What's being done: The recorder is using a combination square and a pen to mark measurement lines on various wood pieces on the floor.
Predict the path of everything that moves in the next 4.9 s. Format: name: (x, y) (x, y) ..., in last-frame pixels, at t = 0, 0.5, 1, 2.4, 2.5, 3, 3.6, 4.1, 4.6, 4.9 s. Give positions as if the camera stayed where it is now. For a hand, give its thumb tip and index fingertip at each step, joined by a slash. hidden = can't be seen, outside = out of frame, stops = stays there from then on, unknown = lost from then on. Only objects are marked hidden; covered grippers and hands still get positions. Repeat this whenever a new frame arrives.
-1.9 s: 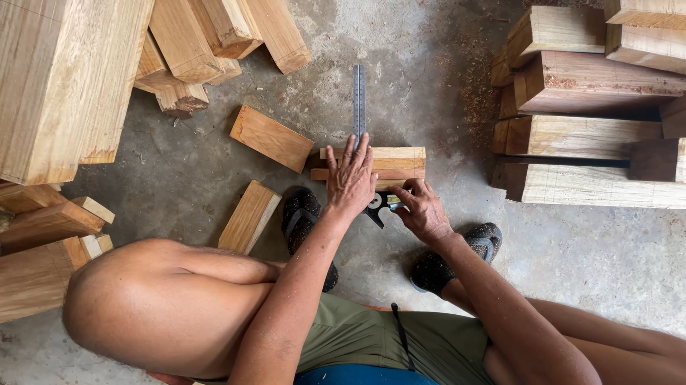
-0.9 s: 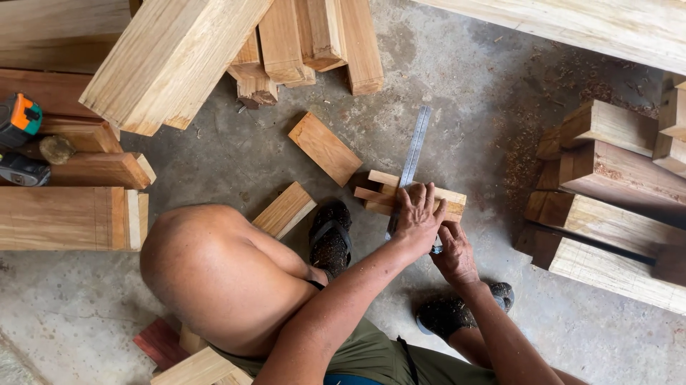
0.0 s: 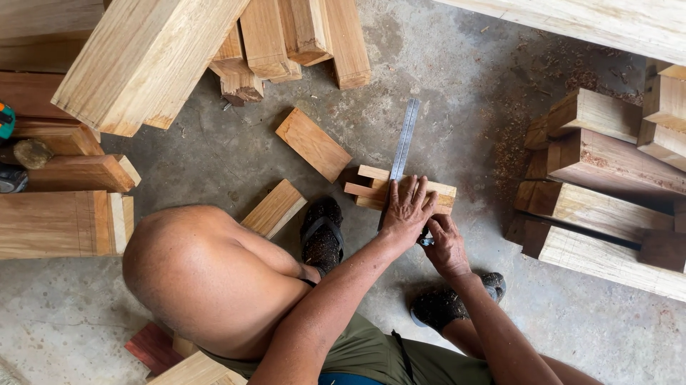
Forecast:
combination square with steel ruler: (398, 176) (396, 179) (394, 180) (397, 172) (396, 168) (399, 163) (391, 170) (399, 162) stops
blue-grey pen: hidden hidden (474, 235) (419, 166) (392, 170) (384, 180) (385, 148) (383, 178) (448, 167) hidden
left hand: (418, 218)/(436, 191) (408, 218)/(433, 190) (406, 232)/(433, 192) (413, 218)/(424, 194) (418, 202)/(424, 180) (425, 198)/(425, 173) (415, 212)/(430, 180) (427, 197)/(427, 171) (416, 203)/(433, 179) (414, 207)/(436, 178)
right hand: (423, 240)/(424, 220) (422, 245)/(428, 220) (458, 232)/(458, 232) (412, 169)/(416, 160) (387, 176)/(393, 167) (381, 188)/(390, 183) (378, 152)/(386, 149) (377, 184)/(385, 180) (440, 165)/(444, 161) (424, 232)/(429, 207)

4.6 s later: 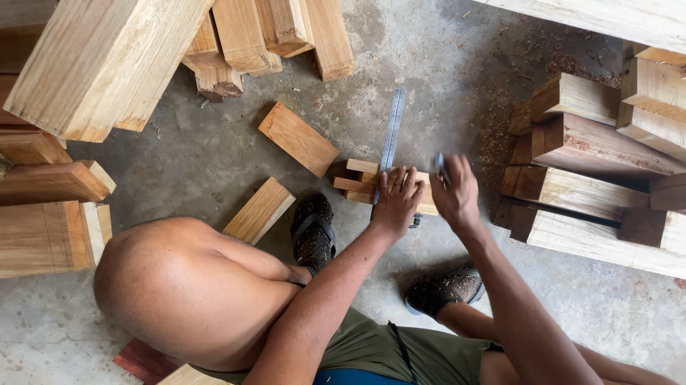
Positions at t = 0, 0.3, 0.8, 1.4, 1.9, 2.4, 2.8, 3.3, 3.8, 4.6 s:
blue-grey pen: (441, 167) hidden hidden hidden hidden hidden hidden hidden hidden (367, 176)
left hand: (408, 203)/(424, 179) (406, 206)/(427, 177) (411, 215)/(427, 178) (409, 218)/(426, 180) (410, 217)/(426, 179) (409, 219)/(426, 179) (405, 219)/(426, 179) (405, 221)/(424, 180) (404, 216)/(425, 179) (410, 204)/(417, 180)
right hand: (433, 165)/(437, 161) (417, 231)/(422, 206) (415, 229)/(418, 211) (409, 228)/(413, 210) (409, 227)/(412, 210) (408, 227)/(411, 213) (409, 227)/(412, 209) (408, 227)/(411, 210) (408, 227)/(412, 209) (365, 188)/(365, 182)

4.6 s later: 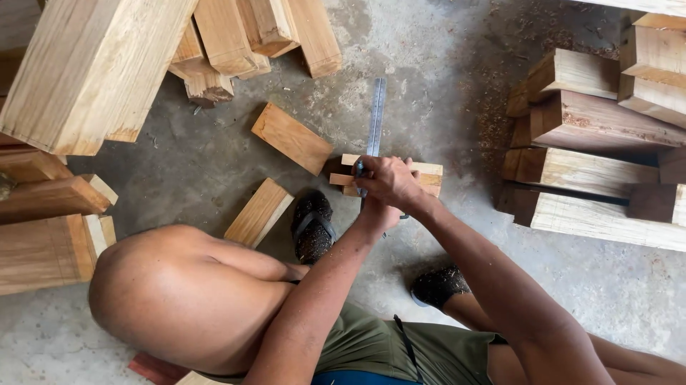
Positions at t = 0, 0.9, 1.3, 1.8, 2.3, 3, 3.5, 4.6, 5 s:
combination square with steel ruler: (373, 154) (374, 161) (369, 171) (372, 179) (377, 185) (418, 205) (401, 205) (417, 197) (418, 196)
blue-grey pen: (359, 169) (349, 184) (375, 141) (410, 241) (411, 238) (428, 269) (412, 264) (418, 252) (420, 252)
left hand: (408, 194)/(413, 170) (415, 185)/(406, 165) (392, 212)/(413, 185) (395, 223)/(419, 185) (414, 201)/(407, 144) (435, 176)/(437, 179) (406, 172)/(409, 174) (395, 248)/(421, 207) (396, 237)/(418, 210)
right hand: (357, 181)/(357, 175) (351, 195)/(356, 185) (371, 142)/(366, 135) (403, 226)/(402, 225) (405, 226)/(403, 222) (430, 254)/(420, 240) (405, 253)/(400, 243) (414, 240)/(413, 230) (416, 241)/(415, 229)

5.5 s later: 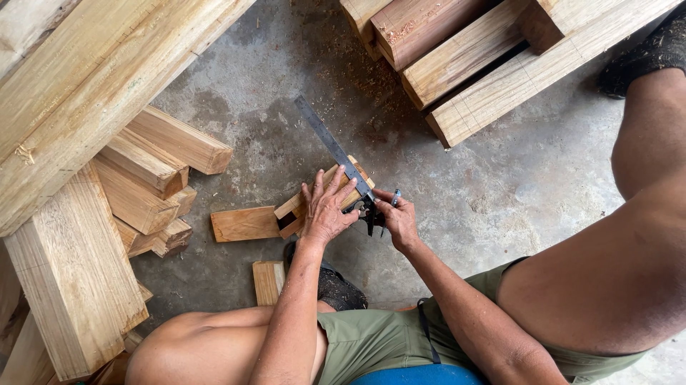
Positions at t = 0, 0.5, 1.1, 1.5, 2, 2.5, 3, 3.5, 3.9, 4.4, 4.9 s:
blue-grey pen: (392, 205) (409, 177) (365, 167) (396, 208) (375, 174) (396, 181) (393, 189) (386, 184) (386, 178) (385, 176) (380, 165)
right hand: (378, 201)/(373, 191) (404, 162)/(397, 164) (355, 167)/(351, 157) (393, 211)/(385, 206) (365, 176)/(359, 167) (383, 185)/(383, 177) (380, 190)/(379, 182) (373, 185)/(372, 176) (372, 179)/(371, 170) (370, 174)/(369, 165) (367, 164)/(366, 155)

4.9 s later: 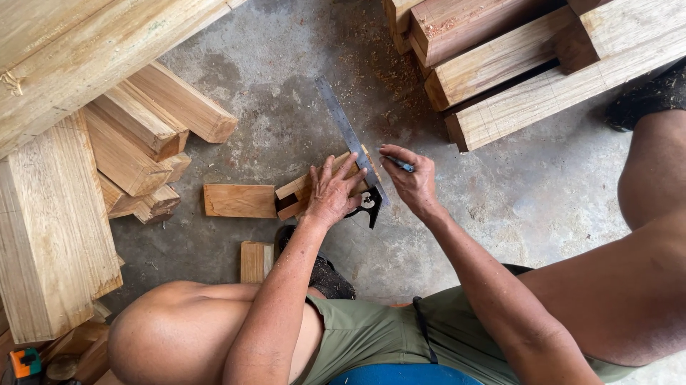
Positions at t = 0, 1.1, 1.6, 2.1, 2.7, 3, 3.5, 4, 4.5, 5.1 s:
combination square with steel ruler: (360, 155) (406, 170) (590, 110) outside outside outside outside outside outside outside
blue-grey pen: (398, 163) (441, 194) (664, 214) outside outside outside outside outside (672, 233) outside
long pale wooden plank: (632, 19) (632, 19) (632, 19) (632, 19) (632, 19) (632, 19) outside outside outside outside
left hand: (360, 199)/(367, 172) (351, 178)/(332, 145) (309, 151)/(293, 139) (306, 104)/(287, 89) (344, 205)/(325, 151) (386, 176)/(365, 137) (660, 53)/(619, 50) (549, 88)/(548, 63) (601, 94)/(578, 12) (404, 114)/(396, 57)
right hand: (385, 159)/(385, 150) (426, 189)/(423, 181) (641, 211)/(626, 187) unknown

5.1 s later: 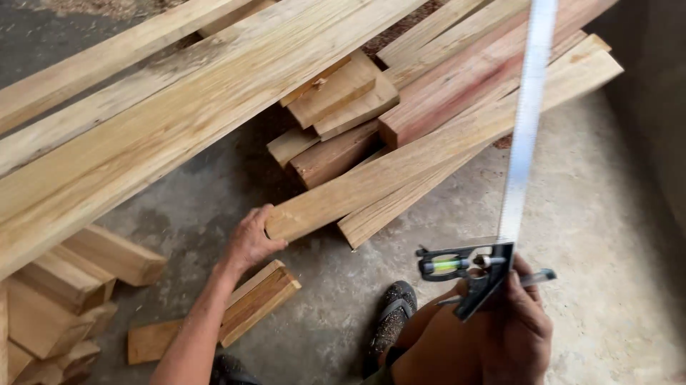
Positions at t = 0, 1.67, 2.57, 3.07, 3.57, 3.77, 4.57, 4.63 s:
combination square with steel ruler: (514, 198) (493, 249) (477, 282) (480, 287) (491, 281) (498, 280) (483, 213) (486, 207)
blue-grey pen: (504, 287) (483, 285) (456, 318) (461, 322) (459, 319) (461, 320) (497, 289) (499, 286)
yellow-tan wood block: (260, 312) (256, 319) (264, 346) (262, 346) (263, 341) (272, 348) (282, 306) (283, 299)
reddish wood block: (255, 306) (214, 333) (204, 377) stops
long pale wooden plank: (450, 147) (405, 193) stops
left hand: (287, 242)/(274, 206) (271, 341)/(247, 318) (276, 367)/(264, 343) (271, 367)/(258, 337) (274, 356)/(257, 326) (285, 365)/(264, 336) (254, 291)/(302, 278) (256, 282)/(303, 272)
right hand: (515, 277)/(504, 252) (531, 273)/(519, 266) (509, 304)/(499, 301) (516, 299)/(497, 300) (515, 307)/(506, 302) (518, 307)/(512, 297) (498, 278)/(488, 256) (500, 273)/(489, 250)

